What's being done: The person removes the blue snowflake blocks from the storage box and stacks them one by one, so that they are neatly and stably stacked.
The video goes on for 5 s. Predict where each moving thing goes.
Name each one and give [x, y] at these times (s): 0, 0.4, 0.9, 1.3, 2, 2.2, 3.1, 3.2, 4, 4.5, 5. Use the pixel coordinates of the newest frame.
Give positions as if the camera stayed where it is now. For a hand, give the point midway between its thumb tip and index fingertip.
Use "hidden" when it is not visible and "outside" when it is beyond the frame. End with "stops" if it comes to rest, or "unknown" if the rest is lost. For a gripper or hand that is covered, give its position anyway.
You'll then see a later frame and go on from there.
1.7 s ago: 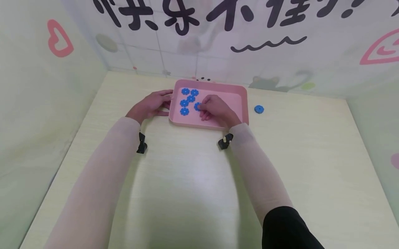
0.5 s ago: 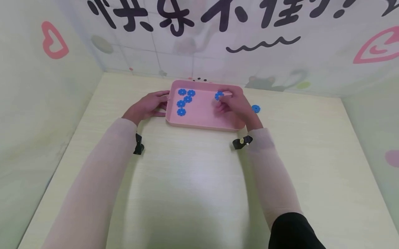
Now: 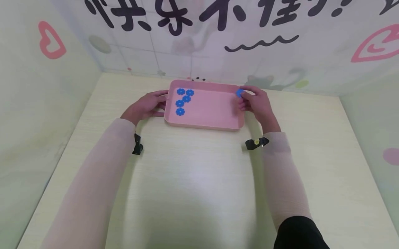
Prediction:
blue snowflake block: [240, 93] [253, 96] [255, 104] [254, 106] stops
right hand: [241, 90] [256, 93] [258, 100] [258, 102] [257, 103] [257, 103] [257, 94] [254, 90] [217, 80] [199, 88] [193, 89]

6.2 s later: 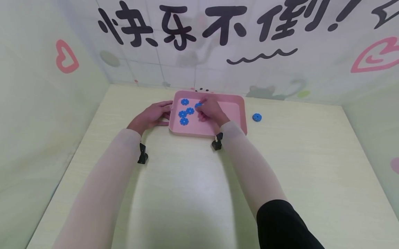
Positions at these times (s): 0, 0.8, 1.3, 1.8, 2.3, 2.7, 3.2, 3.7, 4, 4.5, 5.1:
blue snowflake block: [199, 106] [201, 110] [214, 103] [230, 101] [244, 103] [254, 106] [257, 113] [256, 116] stops
right hand: [197, 107] [200, 108] [215, 101] [232, 98] [246, 101] [257, 103] [262, 109] [261, 111] [260, 112] [262, 111] [249, 93]

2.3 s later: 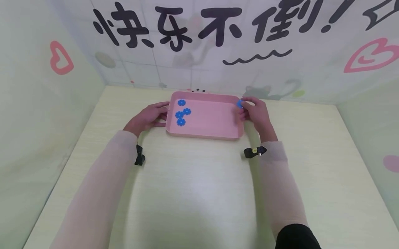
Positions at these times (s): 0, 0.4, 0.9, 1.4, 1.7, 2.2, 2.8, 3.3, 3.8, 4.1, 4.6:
blue snowflake block: [240, 104] [250, 106] [253, 113] [252, 116] stops
right hand: [242, 101] [253, 103] [258, 109] [257, 111] [256, 112] [258, 111] [245, 94] [224, 92] [205, 99] [196, 102] [188, 108]

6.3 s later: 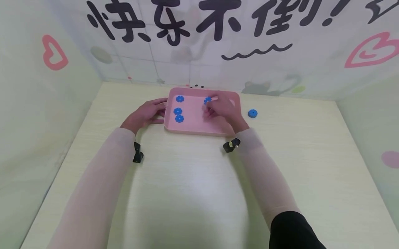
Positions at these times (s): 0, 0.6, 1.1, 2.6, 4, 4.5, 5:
blue snowflake block: [208, 101] [228, 103] [248, 103] [251, 112] hidden [252, 113] [252, 113]
right hand: [207, 103] [229, 100] [250, 100] [256, 109] [233, 93] [209, 94] [190, 96]

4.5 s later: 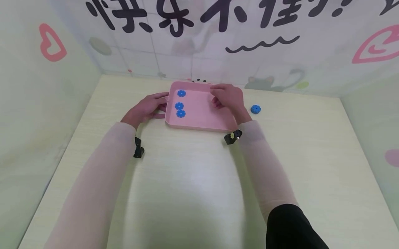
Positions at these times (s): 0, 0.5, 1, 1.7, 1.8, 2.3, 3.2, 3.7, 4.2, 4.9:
blue snowflake block: [181, 93] [181, 93] [181, 93] [182, 96] [183, 97] [186, 99] [205, 95] [221, 90] [238, 94] [253, 101]
right hand: [212, 89] [192, 91] [184, 91] [182, 95] [182, 95] [184, 100] [205, 93] [222, 88] [239, 91] [256, 97]

